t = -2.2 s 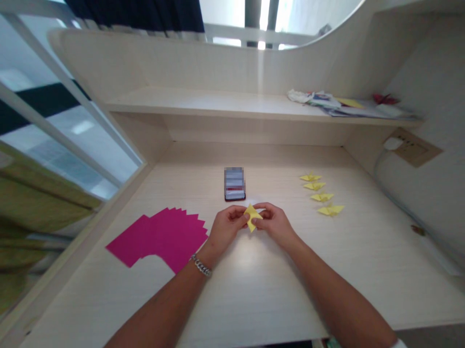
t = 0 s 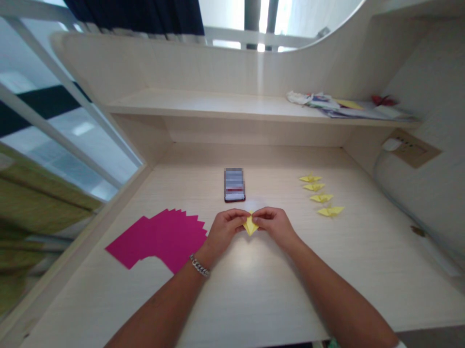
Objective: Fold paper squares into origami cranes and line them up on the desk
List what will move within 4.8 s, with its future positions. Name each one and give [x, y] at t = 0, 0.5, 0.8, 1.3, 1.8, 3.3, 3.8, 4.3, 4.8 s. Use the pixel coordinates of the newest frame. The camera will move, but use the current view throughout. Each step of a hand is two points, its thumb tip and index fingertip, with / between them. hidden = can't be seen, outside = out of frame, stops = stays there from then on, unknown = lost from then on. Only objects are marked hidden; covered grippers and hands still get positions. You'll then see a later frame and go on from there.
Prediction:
yellow folded origami paper: [251, 225] [253, 221] [255, 222] [251, 221] [249, 210] [248, 214] [246, 212] [249, 222] [249, 222]
left hand: [248, 219]/[250, 215] [256, 227]/[253, 217] [254, 227]/[255, 218] [244, 218]/[248, 208] [250, 215]/[247, 205] [245, 216]/[245, 211] [246, 215]/[245, 203] [249, 221]/[250, 211] [247, 223]/[251, 216]
right hand: [253, 220]/[253, 217] [252, 217]/[254, 218] [252, 217]/[254, 218] [254, 218]/[254, 218] [258, 214]/[254, 207] [255, 219]/[250, 212] [253, 221]/[249, 213] [256, 215]/[254, 210] [256, 215]/[253, 216]

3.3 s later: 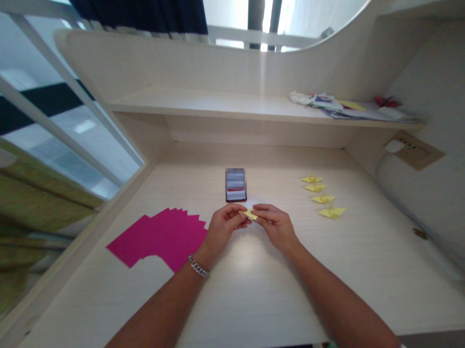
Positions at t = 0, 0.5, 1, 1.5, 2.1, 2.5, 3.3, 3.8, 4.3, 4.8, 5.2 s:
left hand: [247, 216]/[246, 211] [247, 216]/[246, 203] [250, 221]/[252, 211] [248, 223]/[252, 216] [251, 220]/[252, 216] [247, 219]/[251, 214] [254, 221]/[250, 215] [253, 215]/[252, 216] [254, 221]/[255, 217] [257, 220]/[256, 211] [258, 225]/[257, 213]

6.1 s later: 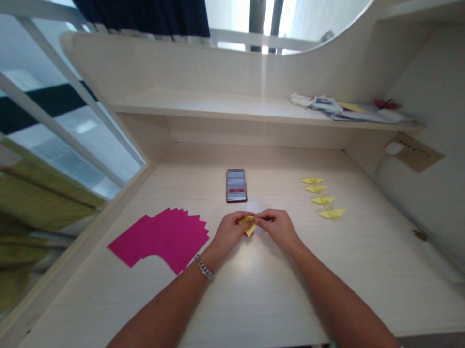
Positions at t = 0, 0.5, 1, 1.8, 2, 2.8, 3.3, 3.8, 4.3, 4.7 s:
yellow folded origami paper: [250, 224] [250, 222] [251, 222] [255, 220] [257, 218] [253, 220] [254, 221] [253, 221] [255, 220] [256, 217]
left hand: [255, 223]/[257, 219] [252, 222]/[256, 224] [256, 222]/[256, 211] [250, 216]/[252, 210] [252, 217]/[254, 212] [253, 217]/[251, 217] [255, 218]/[253, 216] [254, 218]/[252, 219] [255, 220]/[251, 214] [257, 223]/[253, 213]

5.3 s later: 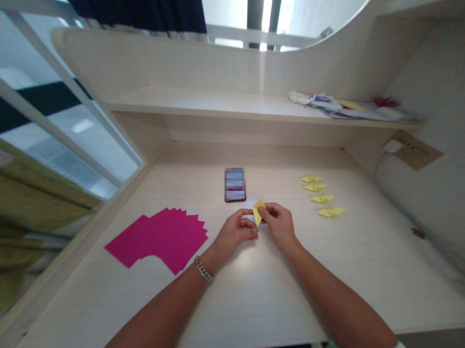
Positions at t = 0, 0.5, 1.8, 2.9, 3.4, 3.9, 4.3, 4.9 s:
left hand: [259, 231]/[256, 215] [254, 225]/[251, 207] [257, 226]/[255, 227] [247, 213]/[248, 220] [251, 220]/[247, 210] [252, 220]/[250, 216] stops
right hand: [260, 210]/[258, 208] [256, 212]/[254, 211] [254, 218]/[254, 221] [256, 213]/[256, 215] [255, 214]/[255, 211] [254, 216]/[256, 214] [253, 217]/[254, 215] [251, 223]/[252, 215]

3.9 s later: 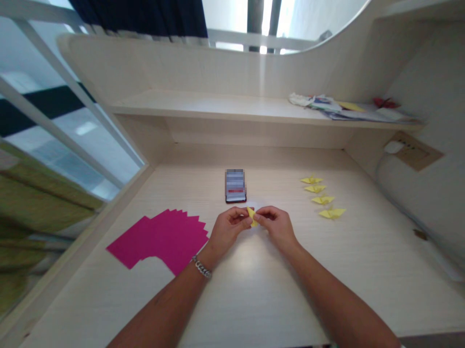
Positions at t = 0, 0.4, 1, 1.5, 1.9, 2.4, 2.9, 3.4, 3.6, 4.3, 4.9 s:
yellow folded origami paper: [252, 217] [252, 218] [251, 215] [251, 216] [250, 222] [253, 225] [255, 229] [253, 226] [250, 220] [247, 223] [251, 216]
left hand: [253, 221]/[250, 218] [252, 221]/[250, 219] [250, 221]/[251, 217] [249, 217]/[251, 215] [250, 217]/[249, 216] [253, 220]/[250, 217] [256, 224]/[252, 216] [254, 225]/[248, 215] [252, 220]/[246, 211] [248, 212]/[248, 219] [251, 217]/[249, 212]
right hand: [255, 217]/[256, 215] [254, 218]/[254, 216] [251, 225]/[252, 216] [255, 219]/[252, 215] [252, 219]/[252, 220] [253, 218]/[253, 214] [254, 218]/[255, 221] [253, 217]/[256, 210] [251, 221]/[254, 223] [246, 229]/[249, 234] [253, 217]/[254, 223]

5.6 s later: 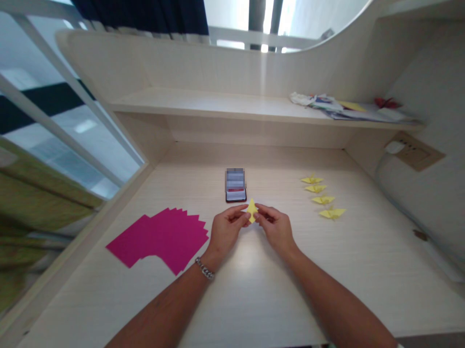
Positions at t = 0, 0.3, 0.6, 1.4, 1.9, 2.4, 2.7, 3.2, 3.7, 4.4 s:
yellow folded origami paper: [251, 211] [251, 211] [252, 212] [253, 218] [251, 221] [250, 210] [253, 211] [252, 212] [252, 217] [253, 221]
left hand: [251, 215]/[249, 206] [250, 216]/[249, 207] [251, 217]/[248, 209] [252, 223]/[253, 219] [251, 221]/[244, 214] [251, 218]/[251, 212] [249, 215]/[246, 210] [249, 216]/[246, 210] [250, 220]/[250, 215] [253, 221]/[247, 215]
right hand: [257, 215]/[255, 205] [256, 215]/[255, 206] [256, 216]/[256, 209] [259, 214]/[254, 217] [252, 221]/[260, 218] [249, 219]/[247, 211] [256, 213]/[251, 211] [256, 214]/[256, 206] [255, 219]/[256, 216] [253, 220]/[261, 217]

